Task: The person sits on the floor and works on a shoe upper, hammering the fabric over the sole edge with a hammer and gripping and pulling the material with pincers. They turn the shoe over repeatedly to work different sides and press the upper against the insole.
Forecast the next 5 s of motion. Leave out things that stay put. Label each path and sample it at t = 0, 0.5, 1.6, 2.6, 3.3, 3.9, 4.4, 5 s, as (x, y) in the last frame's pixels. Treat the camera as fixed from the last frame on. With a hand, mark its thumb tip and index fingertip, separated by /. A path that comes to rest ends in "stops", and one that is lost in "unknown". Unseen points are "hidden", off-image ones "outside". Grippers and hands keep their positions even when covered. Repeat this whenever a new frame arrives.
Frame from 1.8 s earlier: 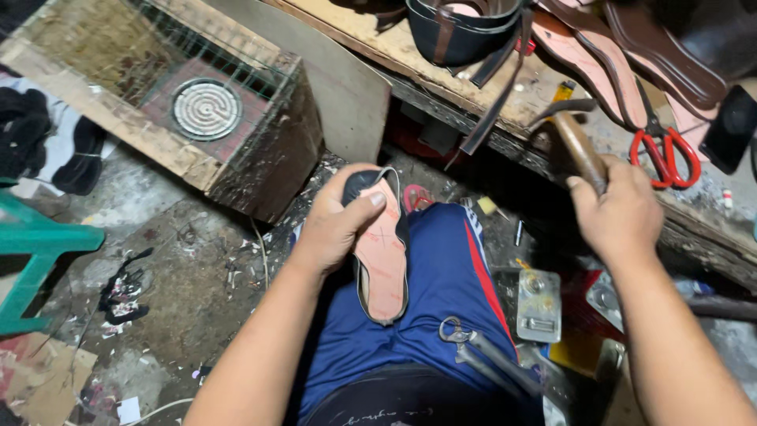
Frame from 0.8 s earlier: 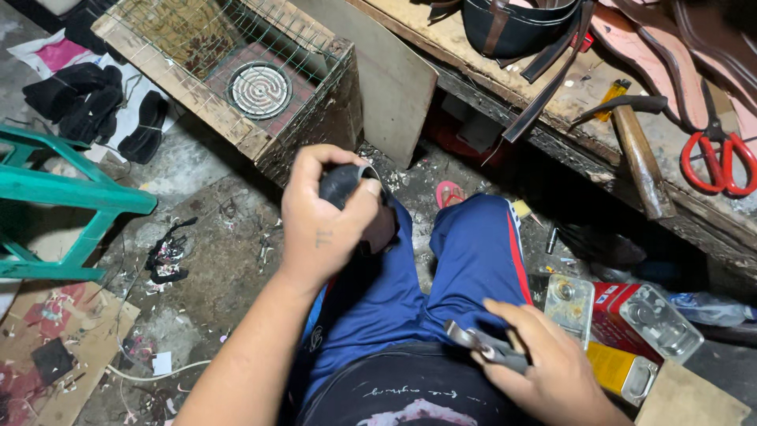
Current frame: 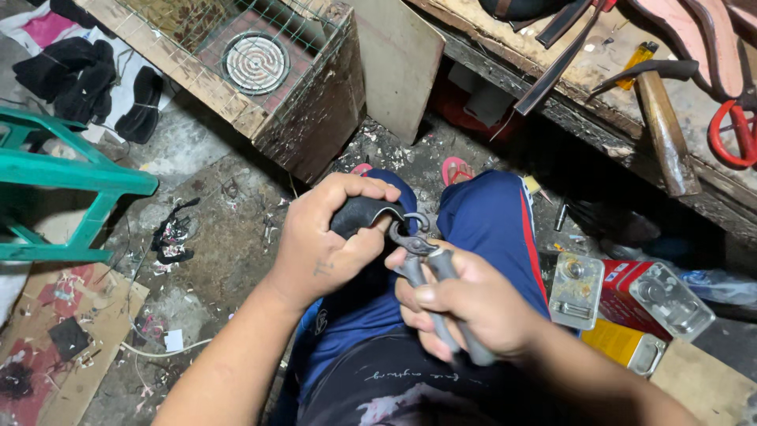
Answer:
black shoe with pink insole: (364, 217) (396, 214) (426, 198) (390, 199) (394, 198) (383, 196) (402, 208) (383, 195)
grey-handled metal pincers: (435, 278) (448, 260) (464, 219) (413, 252) (424, 225) (408, 258) (430, 239) (402, 239)
left hand: (380, 223)/(378, 192) (393, 225)/(407, 187) (425, 210)/(427, 165) (383, 205)/(396, 175) (387, 209)/(394, 173) (378, 205)/(387, 183) (397, 223)/(398, 186) (377, 197)/(386, 165)
right hand: (419, 289)/(393, 266) (432, 266)/(414, 245) (456, 240)/(471, 209) (400, 275)/(405, 244) (424, 242)/(439, 224) (400, 293)/(403, 264) (430, 263)/(435, 240) (407, 267)/(424, 240)

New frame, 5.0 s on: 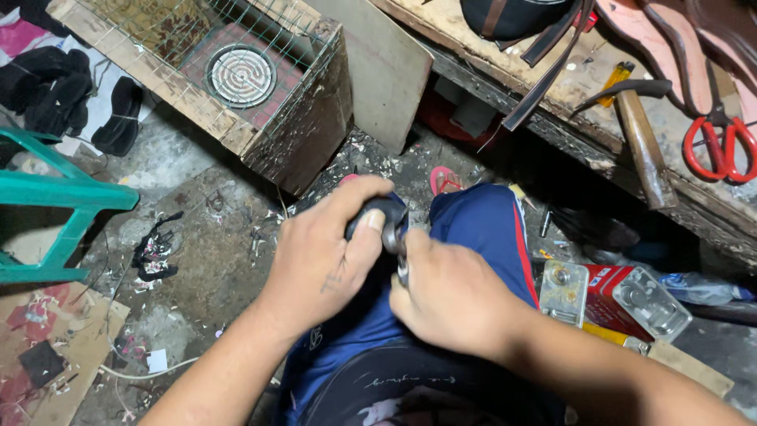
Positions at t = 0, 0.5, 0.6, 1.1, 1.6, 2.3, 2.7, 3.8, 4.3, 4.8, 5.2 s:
black shoe with pink insole: (381, 214) (382, 221) (389, 223) (372, 207) (371, 230) (365, 216) (373, 242) (373, 238) (372, 234) (367, 231) (356, 227)
grey-handled metal pincers: (401, 258) (421, 267) (424, 260) (401, 243) (401, 287) (398, 252) (406, 292) (405, 291) (417, 271) (390, 280) (399, 273)
left hand: (375, 216)/(382, 184) (379, 226)/(376, 195) (386, 238)/(384, 204) (369, 213)/(367, 187) (366, 234)/(365, 217) (366, 219)/(359, 198) (383, 249)/(379, 227) (384, 244)/(381, 223) (380, 241)/(373, 219) (370, 237)/(368, 214) (359, 233)/(351, 214)
right hand: (402, 281)/(419, 254) (412, 293)/(401, 258) (415, 287)/(415, 251) (382, 244)/(400, 233) (391, 320)/(387, 295) (382, 255)/(400, 245) (410, 322)/(415, 284) (404, 320)/(415, 277) (419, 302)/(406, 258) (385, 303)/(393, 264) (393, 306)/(370, 283)

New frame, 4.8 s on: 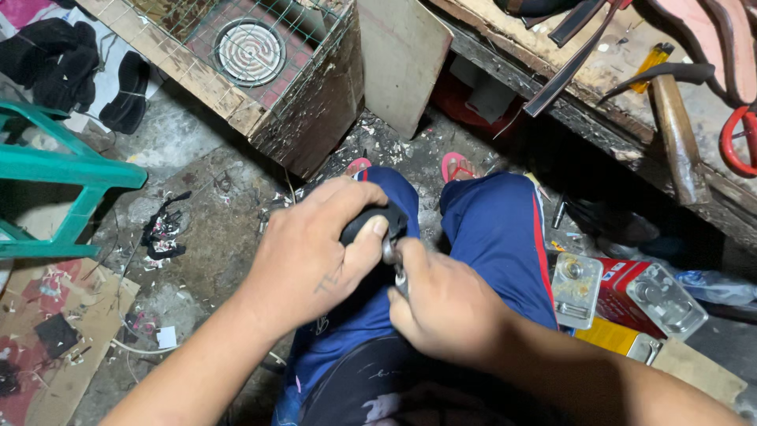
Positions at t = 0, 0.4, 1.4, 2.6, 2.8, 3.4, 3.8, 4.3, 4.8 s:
black shoe with pink insole: (377, 220) (365, 216) (364, 218) (360, 217) (363, 222) (346, 213) (345, 213) (398, 218) (415, 221)
grey-handled metal pincers: (399, 270) (408, 264) (406, 258) (400, 257) (407, 267) (381, 258) (371, 252) (402, 250) (427, 257)
left hand: (380, 227)/(378, 202) (369, 222)/(361, 201) (364, 231)/(358, 202) (360, 234)/(346, 212) (364, 242)/(351, 218) (340, 223)/(324, 211) (335, 219)/(323, 209) (375, 219)/(371, 207) (398, 237)/(387, 213)
right hand: (392, 293)/(402, 254) (401, 296)/(378, 272) (408, 289)/(396, 272) (399, 291)/(391, 276) (403, 294)/(395, 290) (372, 281)/(359, 273) (347, 269)/(340, 258) (386, 258)/(400, 248) (416, 275)/(428, 260)

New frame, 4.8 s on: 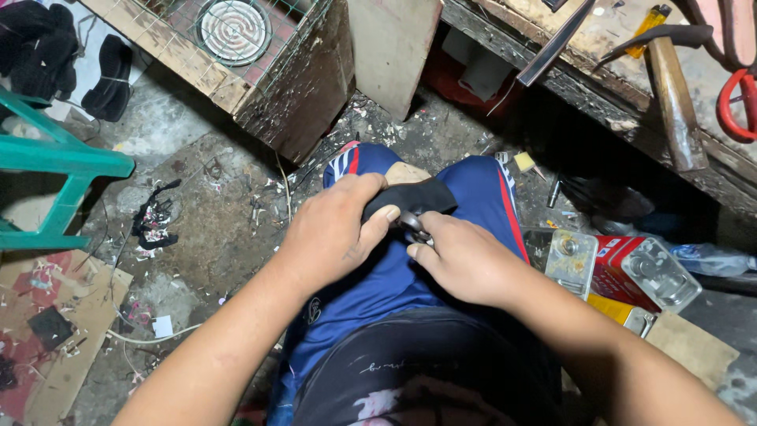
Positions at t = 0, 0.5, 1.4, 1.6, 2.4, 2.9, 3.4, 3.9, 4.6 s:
black shoe with pink insole: (408, 198) (404, 196) (403, 197) (403, 197) (396, 198) (393, 218) (433, 218) (427, 222) (426, 222)
wooden-handled hammer: (673, 95) (673, 95) (673, 95) (673, 95) (673, 95) (673, 95) (694, 90) (500, 223) (498, 200)
grey-handled metal pincers: (420, 233) (399, 238) (398, 237) (396, 239) (402, 250) (484, 306) stops
left hand: (391, 214)/(379, 190) (386, 209)/(378, 190) (376, 209)/(363, 187) (379, 211)/(363, 191) (377, 208)/(344, 188) (387, 221)/(362, 181) (453, 116)/(472, 149) (457, 128)/(466, 151) (460, 115)/(470, 149)
right hand: (410, 252)/(422, 238) (400, 259)/(409, 239) (389, 257)/(391, 252) (390, 256)/(399, 239) (393, 272)/(406, 268) (525, 265)/(538, 222) (659, 130)/(695, 111) (495, 255)/(509, 244) (496, 234)/(514, 236)

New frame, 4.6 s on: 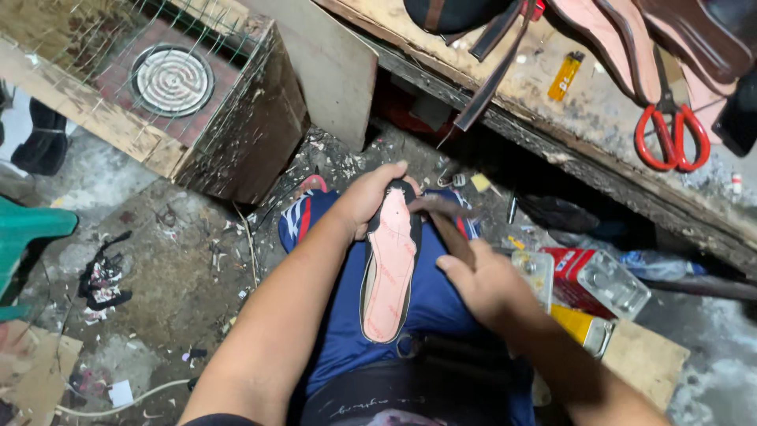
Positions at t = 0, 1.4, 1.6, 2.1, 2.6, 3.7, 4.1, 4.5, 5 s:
black shoe with pink insole: (389, 260) (388, 261) (390, 259) (367, 242) (370, 251) (404, 246) (390, 243) (381, 243) (383, 240)
wooden-handled hammer: (453, 239) (454, 243) (454, 251) (515, 258) (477, 274) (583, 303) (597, 275) (554, 281) (516, 289)
left hand: (410, 154)/(424, 185) (414, 149)/(421, 183) (411, 152)/(416, 182) (370, 234)/(371, 197) (381, 262)/(382, 221) (430, 264)/(423, 224) (439, 262)/(450, 219) (436, 258)/(445, 218) (438, 255)/(435, 203)
right hand: (458, 267)/(476, 265) (461, 280)/(462, 280) (452, 287)/(460, 289) (511, 252)/(501, 221) (466, 268)/(459, 233) (529, 300)/(540, 242) (559, 278)/(568, 240) (516, 286)/(518, 248) (487, 291)/(493, 249)

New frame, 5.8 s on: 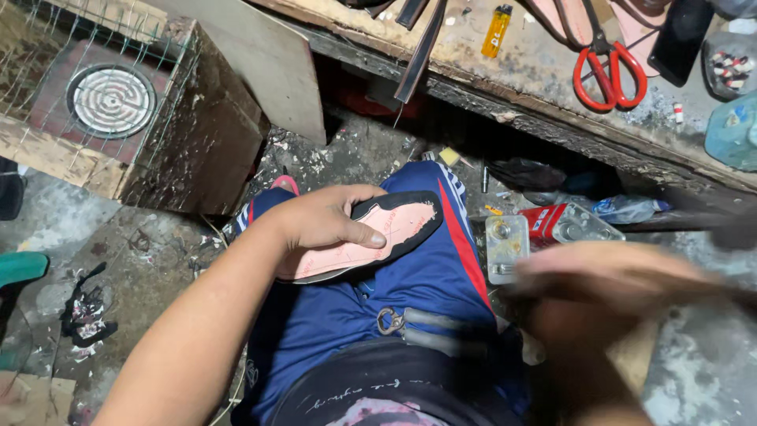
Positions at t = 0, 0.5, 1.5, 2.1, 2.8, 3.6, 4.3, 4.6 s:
black shoe with pink insole: (361, 239) (355, 241) (365, 235) (366, 238) (362, 235) (356, 240) (369, 230) (341, 264)
wooden-handled hammer: (615, 290) (463, 243) (551, 143) (548, 95) (553, 105) stops
left hand: (380, 244)/(396, 211) (377, 244)/(393, 210) (382, 243)/(373, 196) (356, 235)/(342, 222) (324, 256)/(309, 233) (325, 234)/(312, 174) (340, 247)/(328, 226) (341, 242)/(318, 170)
right hand: (488, 252)/(502, 238) (470, 269)/(475, 268) (534, 178)/(564, 156) (531, 140)/(560, 109) (409, 270)/(403, 254) (380, 292)/(380, 219) (371, 279)/(368, 222) (358, 302)/(353, 237)

